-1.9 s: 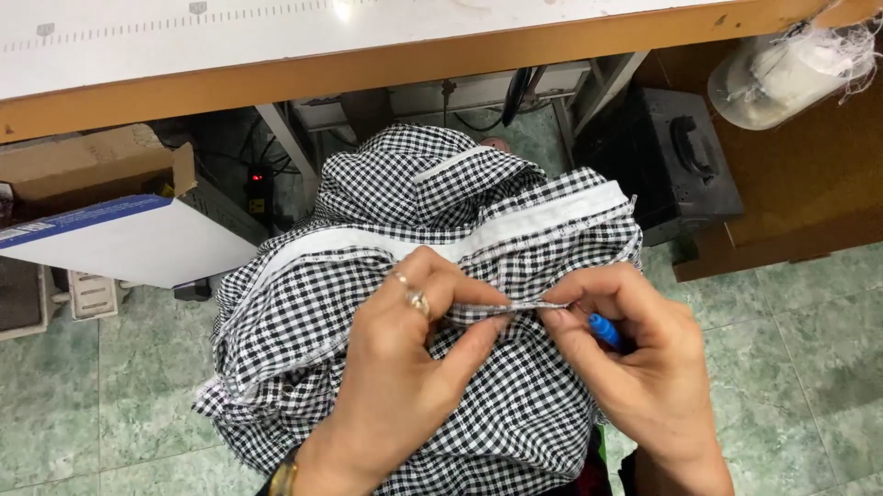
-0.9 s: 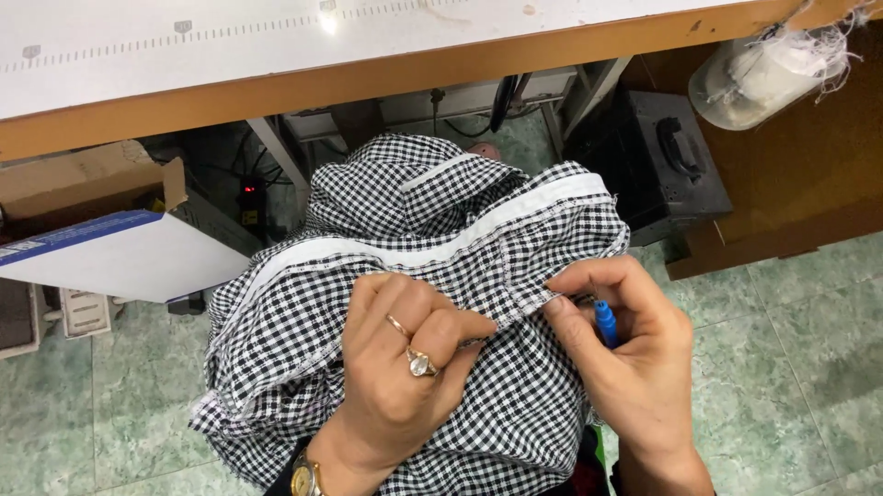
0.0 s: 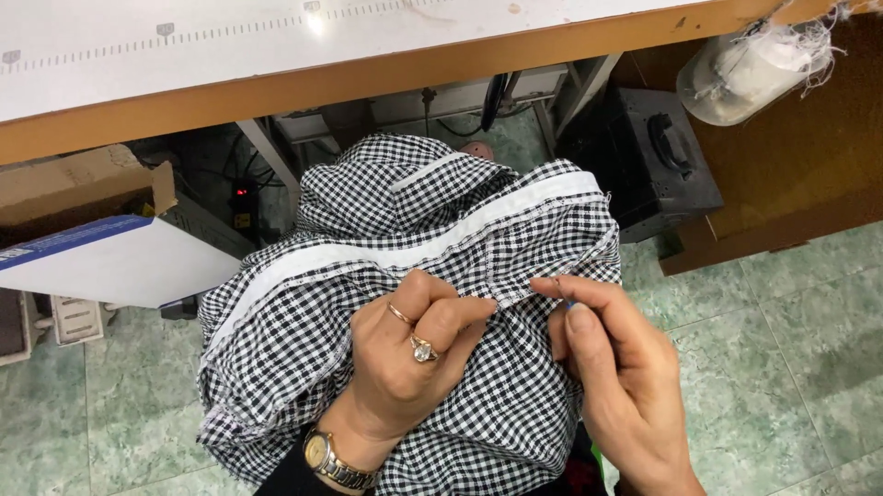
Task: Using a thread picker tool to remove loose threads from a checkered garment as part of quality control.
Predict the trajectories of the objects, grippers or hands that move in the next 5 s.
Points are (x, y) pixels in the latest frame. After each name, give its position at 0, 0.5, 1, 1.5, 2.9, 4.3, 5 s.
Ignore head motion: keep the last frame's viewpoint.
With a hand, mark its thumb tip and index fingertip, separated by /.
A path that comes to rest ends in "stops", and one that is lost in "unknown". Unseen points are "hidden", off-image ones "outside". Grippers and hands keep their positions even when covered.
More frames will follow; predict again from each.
blue thread picker: (573, 311) (578, 347) (577, 362) (578, 378) (590, 375) (584, 381) (581, 380)
right hand: (577, 314)/(540, 284) (549, 330)/(539, 303) (553, 342)/(534, 310) (539, 351)/(529, 313) (551, 341)/(544, 310) (542, 352)/(537, 325) (540, 349)/(532, 325)

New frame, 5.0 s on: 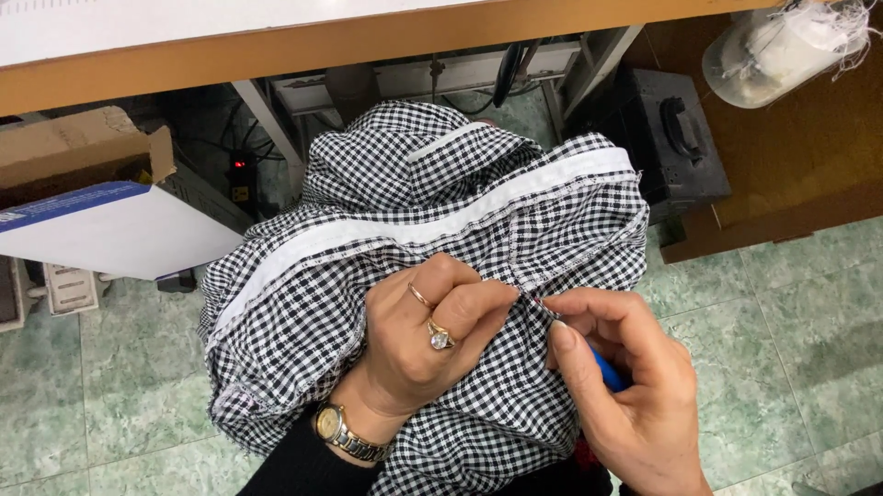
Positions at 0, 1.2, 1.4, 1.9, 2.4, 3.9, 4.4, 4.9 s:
black-and-white checkered shirt: (435, 282) (454, 281) (449, 281) (444, 282) (438, 283) (426, 284) stops
blue thread picker: (602, 365) (671, 296) (638, 302) (615, 292) (605, 277) (603, 286) (597, 285) (616, 274)
left hand: (513, 285)/(509, 289) (508, 283)/(500, 272) (514, 289)/(508, 267) (487, 279)/(492, 260) (491, 280)/(492, 254) (472, 259)/(496, 250) (459, 255)/(488, 245) (464, 255)/(492, 246)
right hand: (559, 333)/(551, 308) (623, 275)/(618, 245) (583, 287)/(579, 243) (557, 273)/(550, 220) (555, 262)/(534, 236) (554, 266)/(554, 258) (549, 268)/(545, 274) (573, 254)/(582, 291)

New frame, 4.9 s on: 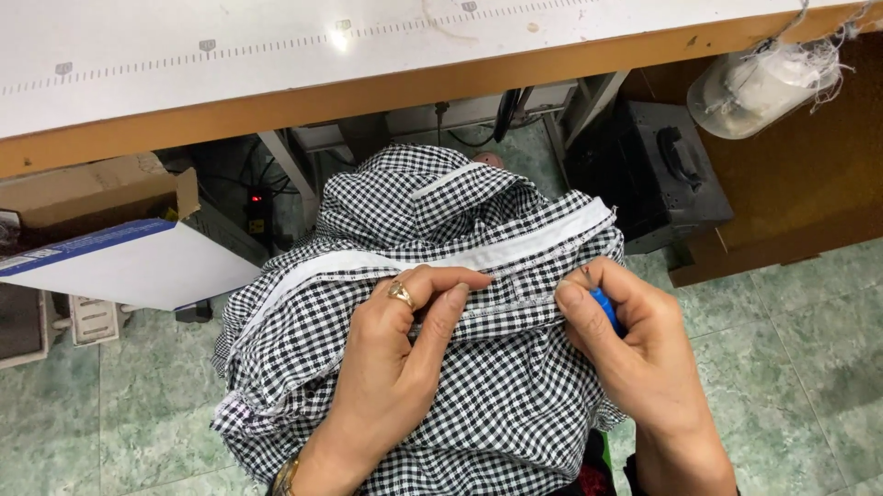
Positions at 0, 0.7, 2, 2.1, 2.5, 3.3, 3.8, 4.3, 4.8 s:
black-and-white checkered shirt: (430, 317) (431, 319) (424, 328) (429, 328) (426, 331) (420, 330) (409, 331) (425, 325) (439, 313)
blue thread picker: (603, 304) (601, 303) (632, 267) (634, 266) (643, 265) (643, 261) (644, 272) (630, 293) (633, 297)
left hand: (459, 290)/(486, 281) (460, 292)/(486, 283) (316, 343)/(332, 350) (315, 340)/(329, 346) (293, 342)/(315, 348) (260, 336)/(302, 335) (322, 378)/(312, 350) (362, 334)/(350, 302) (527, 291)/(524, 280)
right hand: (563, 286)/(573, 321) (563, 286)/(571, 321) (602, 254)/(606, 295) (605, 253)/(605, 291) (612, 251)/(607, 278) (613, 248)/(605, 264) (606, 251)/(583, 251) (587, 275)/(568, 264) (583, 278)/(573, 281)

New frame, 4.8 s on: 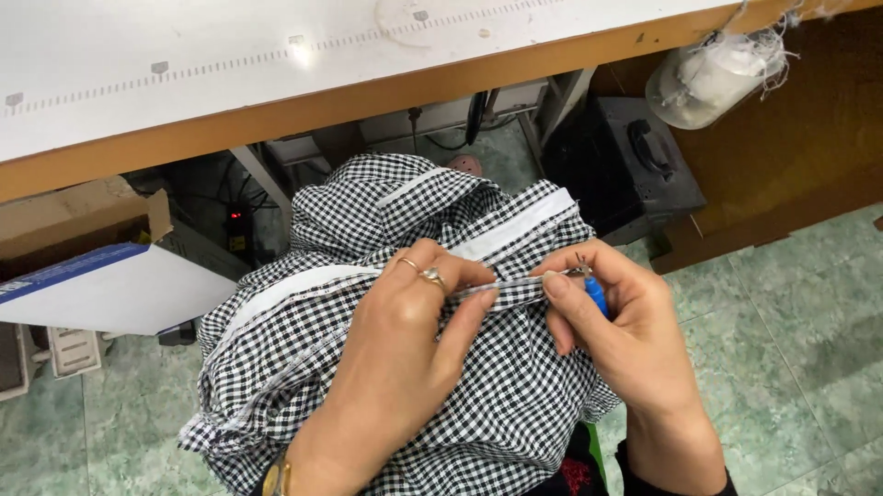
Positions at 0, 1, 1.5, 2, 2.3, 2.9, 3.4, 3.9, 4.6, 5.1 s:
black-and-white checkered shirt: (407, 322) (409, 323) (403, 324) (397, 329) (406, 327) (435, 340) (449, 335) (416, 332) (394, 336) (394, 336)
blue thread picker: (595, 292) (594, 306) (589, 299) (563, 305) (550, 308) (560, 342) (565, 344) (574, 297) (574, 327) (573, 351)
left hand: (490, 295)/(488, 284) (491, 301)/(496, 301) (471, 297)/(478, 284) (475, 310)/(484, 281) (501, 346)/(515, 288) (507, 200)/(501, 200) (560, 249)/(533, 262) (437, 246)/(463, 269) (484, 302)/(485, 279) (472, 283)/(487, 282)
right hand: (546, 277)/(538, 281) (541, 293)/(542, 284) (553, 283)/(532, 264) (560, 307)/(518, 301) (561, 316)/(526, 294) (508, 324)/(529, 307) (512, 325)/(534, 325) (532, 279)/(534, 270) (556, 315)/(525, 289) (524, 315)/(515, 302)

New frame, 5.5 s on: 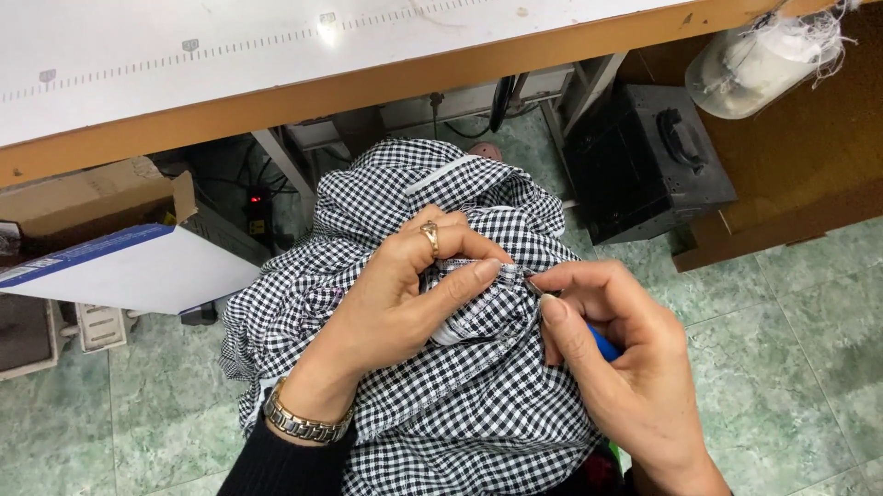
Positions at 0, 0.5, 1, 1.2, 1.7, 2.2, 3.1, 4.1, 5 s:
blue thread picker: (600, 342) (603, 348) (603, 350) (603, 350) (596, 359) (601, 350) hidden (613, 316) (604, 311)
left hand: (493, 266)/(511, 268) (503, 277)/(514, 276) (500, 276)/(514, 276) (501, 280)/(513, 278) (507, 290)/(512, 280) (508, 291)/(513, 282) (521, 289)/(522, 285) (551, 283)/(534, 282) (535, 294)/(518, 287)
right hand: (549, 303)/(539, 285) (549, 305)/(540, 289) (550, 308)/(540, 290) (551, 305)/(541, 291) (551, 308)/(545, 294) (554, 305)/(546, 293) (554, 256)/(551, 285) (559, 295)/(564, 299) (550, 289)/(555, 293)

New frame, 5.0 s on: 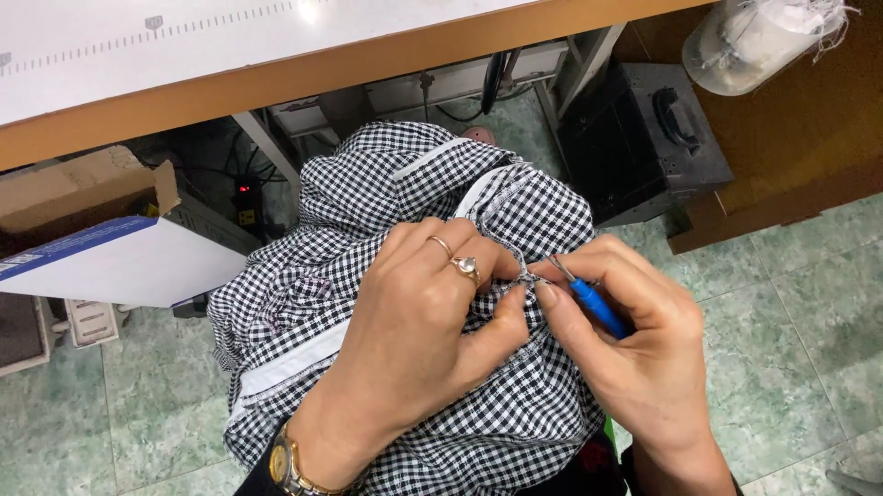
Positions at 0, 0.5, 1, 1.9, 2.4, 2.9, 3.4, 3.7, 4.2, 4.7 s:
blue thread picker: (595, 306) (600, 293) (580, 367) (576, 363) (578, 371) (574, 367) (574, 365) (574, 364) (571, 366) hidden
left hand: (521, 289)/(504, 283) (497, 284)/(489, 298) (496, 282)/(494, 300) (501, 289)/(495, 309) (504, 281)/(497, 300) (507, 278)/(499, 300) (506, 286)/(503, 298) (506, 289)/(503, 293) (508, 291)/(506, 292) (512, 291)/(511, 297)
right hand: (537, 284)/(543, 287) (551, 271)/(549, 254) (537, 325)/(526, 294) (537, 315)/(536, 291) (546, 315)/(536, 294) (540, 311)/(537, 292) (545, 305)/(530, 267) (535, 313)/(531, 267) (536, 312)/(527, 268) (538, 294)/(528, 280)

